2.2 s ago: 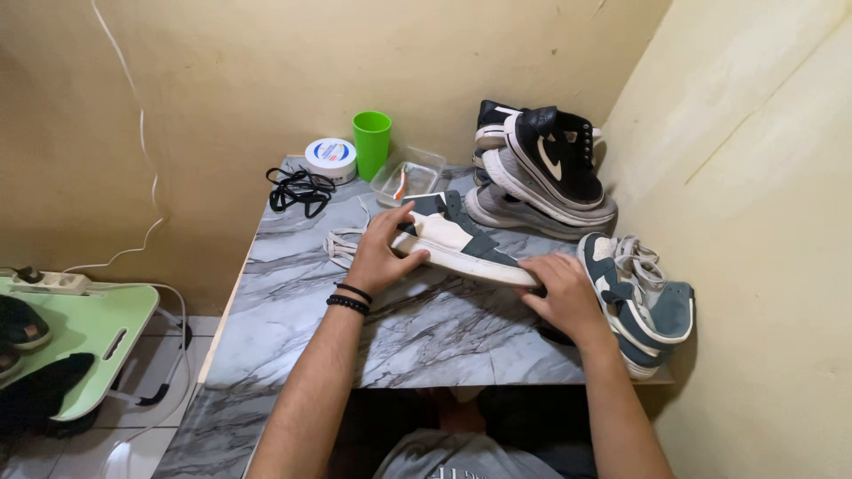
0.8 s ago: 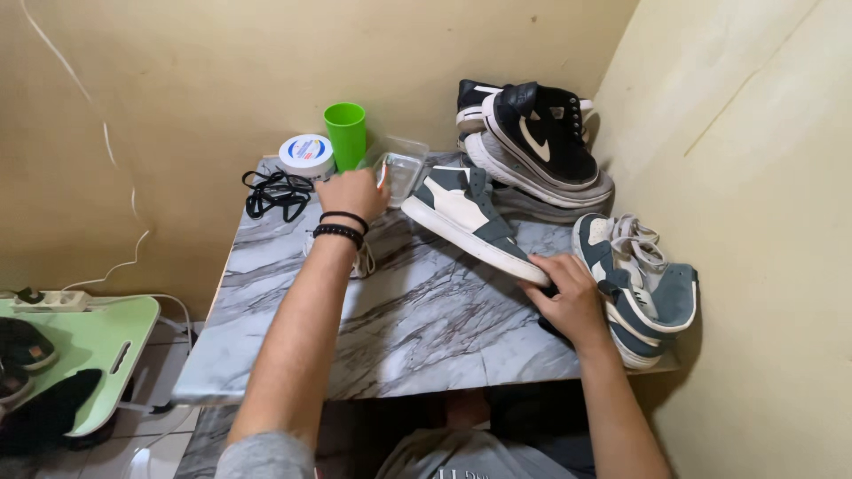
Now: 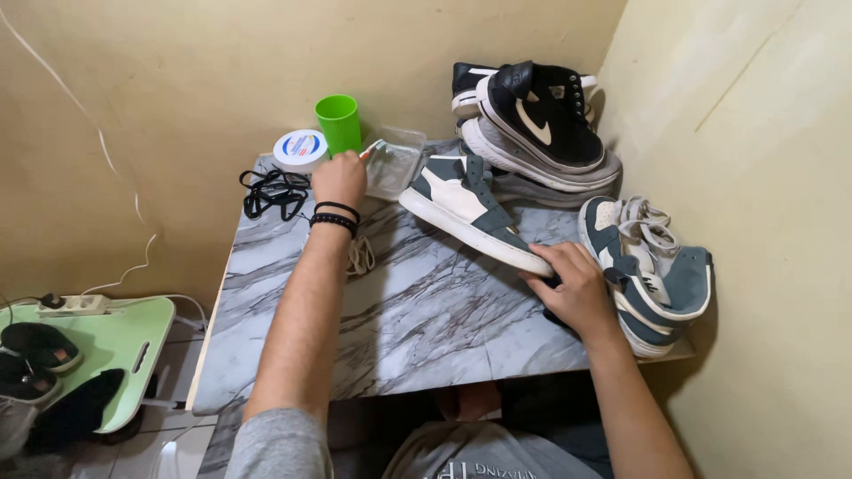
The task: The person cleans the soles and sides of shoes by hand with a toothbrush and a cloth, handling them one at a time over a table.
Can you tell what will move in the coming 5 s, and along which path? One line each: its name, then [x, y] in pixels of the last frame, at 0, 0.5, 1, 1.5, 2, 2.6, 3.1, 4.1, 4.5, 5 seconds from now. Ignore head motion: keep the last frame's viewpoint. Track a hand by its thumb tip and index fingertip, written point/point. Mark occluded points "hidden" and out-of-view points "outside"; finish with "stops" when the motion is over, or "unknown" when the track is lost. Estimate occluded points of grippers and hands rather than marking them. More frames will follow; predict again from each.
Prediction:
orange and white toothbrush: [365, 154] [360, 170] [370, 191] [410, 228] [383, 211] [418, 234] [403, 222] [390, 220] [397, 220] [410, 225]
left hand: [351, 163]/[349, 166] [347, 199]/[344, 192] [359, 209]/[355, 212] [398, 245]/[393, 249] [376, 229]/[367, 238] [401, 248]/[391, 253] [390, 238]/[382, 240] [379, 234]/[369, 239] [383, 235]/[374, 239] [394, 240]/[386, 240]

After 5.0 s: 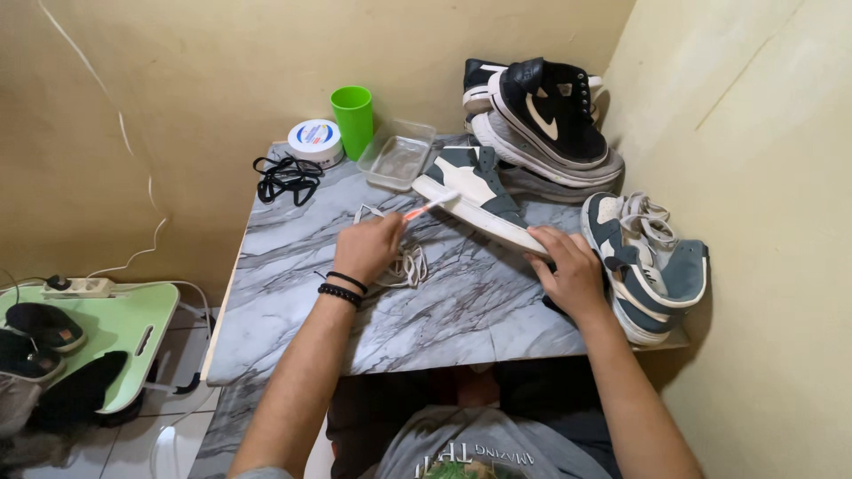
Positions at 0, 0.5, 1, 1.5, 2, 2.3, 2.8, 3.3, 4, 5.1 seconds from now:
orange and white toothbrush: [419, 210] [421, 214] [448, 226] [452, 226] [435, 222] [443, 228] [459, 241] [453, 235] [458, 236] [464, 238]
left hand: [403, 224]/[396, 225] [406, 230]/[397, 230] [430, 237]/[422, 236] [433, 237]/[430, 234] [416, 231]/[415, 227] [427, 237]/[424, 234] [438, 248]/[436, 243] [431, 241]/[427, 238] [438, 244]/[435, 239] [444, 243]/[438, 239]

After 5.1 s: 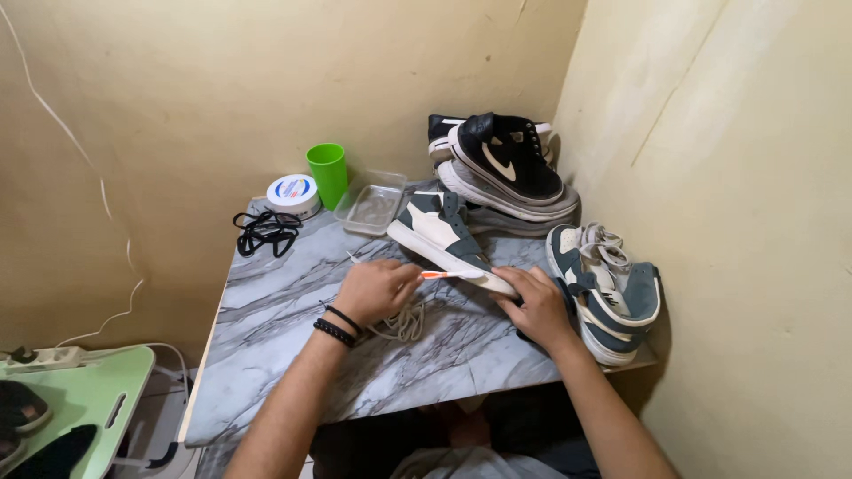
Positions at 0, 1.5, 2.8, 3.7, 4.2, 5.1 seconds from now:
orange and white toothbrush: [438, 275] [433, 273] [424, 286] [461, 284] [435, 268] [423, 262]
white shoelace: [402, 321] [402, 321] [377, 287] [299, 268] stops
left hand: [419, 281]/[414, 278] [419, 277]/[414, 272] [437, 315]/[425, 306] [445, 291]/[430, 292] [425, 285]/[410, 288] [414, 275]/[398, 281]

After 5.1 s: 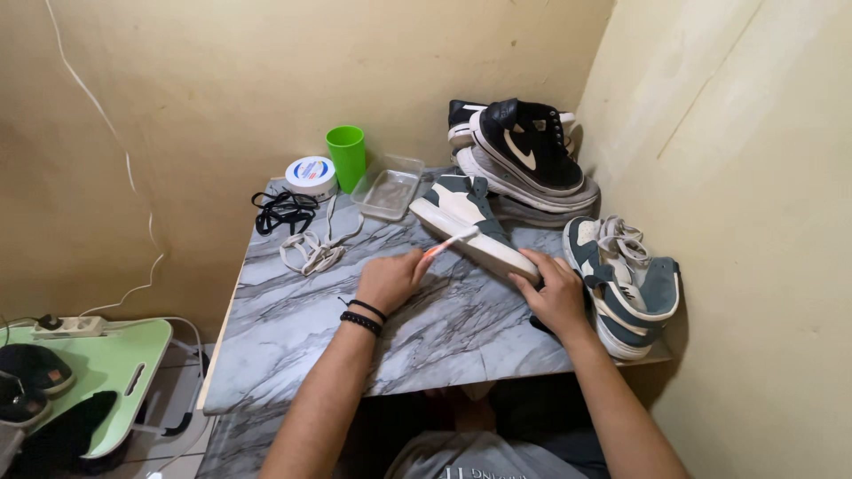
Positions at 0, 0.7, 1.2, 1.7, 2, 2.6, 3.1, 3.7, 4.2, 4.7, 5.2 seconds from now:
orange and white toothbrush: [439, 247] [455, 257] [430, 248] [467, 265] [483, 277] [478, 275] [470, 267] [471, 271] [413, 243] [380, 256] [378, 268]
left hand: [430, 261]/[414, 266] [444, 270]/[431, 276] [421, 258]/[408, 264] [454, 273]/[443, 267] [468, 281]/[457, 277] [460, 279]/[451, 271] [452, 271]/[443, 267] [454, 276]/[446, 271] [401, 255]/[391, 255] [374, 264]/[360, 267] [542, 351]/[537, 324]

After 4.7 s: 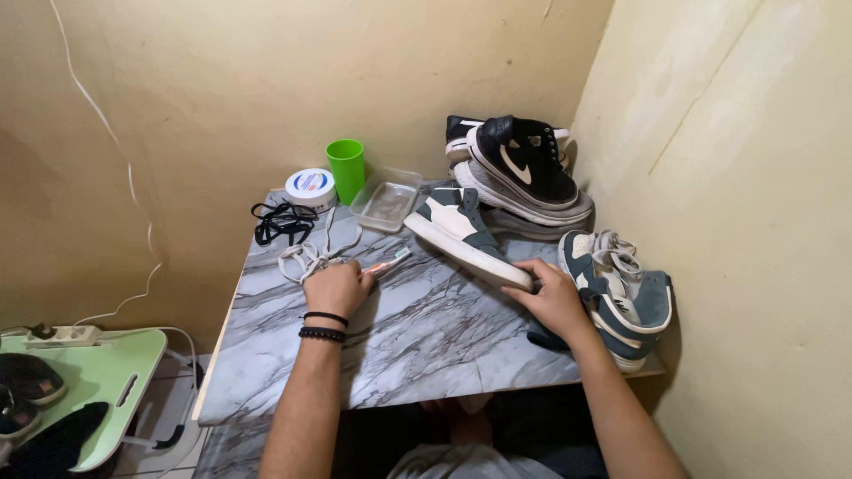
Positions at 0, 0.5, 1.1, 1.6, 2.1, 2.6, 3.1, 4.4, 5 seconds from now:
orange and white toothbrush: [377, 267] [359, 272] stops
dark grey cloth: [546, 338] [546, 338] [496, 323] [498, 325] [400, 217] [403, 196] [424, 202] [416, 218] [506, 254]
left hand: [371, 275]/[357, 278] [537, 363]/[532, 336] [464, 319]/[453, 311] [510, 343]/[489, 289] [394, 241]/[382, 197] [394, 202]/[385, 181] [425, 221]/[416, 196] [423, 236]/[418, 208] [534, 287]/[533, 283]
right hand: [506, 291]/[514, 265] [509, 288]/[514, 263] [510, 285]/[515, 260] [506, 282]/[512, 257] [509, 284]/[514, 259] [511, 282]/[517, 262] [512, 286]/[515, 264] [508, 285]/[513, 264] [523, 276]/[523, 252]

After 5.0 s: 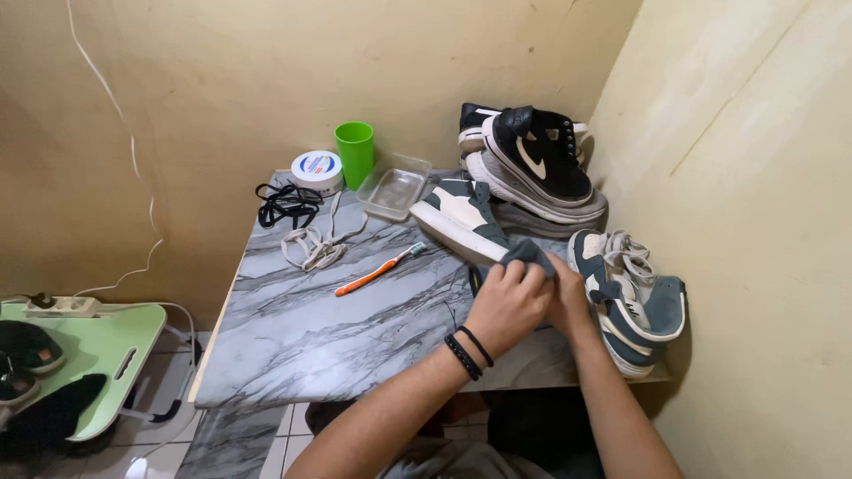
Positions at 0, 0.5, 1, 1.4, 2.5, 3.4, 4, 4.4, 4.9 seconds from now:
unlaced teal and white high-top sneaker: [469, 225] [475, 227] [469, 225] [468, 225] [471, 257] [459, 271] stops
dark grey cloth: [524, 257] [479, 229] [500, 248] [481, 247] [436, 242] [416, 235] [444, 245] [444, 264] [425, 262]
left hand: [546, 289]/[544, 285] [474, 245]/[486, 212] [504, 296]/[517, 265] [480, 274]/[486, 247] [439, 250]/[437, 224] [421, 242]/[415, 218] [450, 260]/[440, 231] [443, 284]/[444, 255] [423, 285]/[431, 248]
right hand: [532, 275]/[534, 251] [516, 279]/[538, 250] [519, 280]/[536, 258] [515, 281]/[532, 264] [484, 313]/[486, 302] [470, 285]/[470, 260] [463, 286]/[463, 257] [468, 281]/[459, 260] [467, 278]/[457, 267]

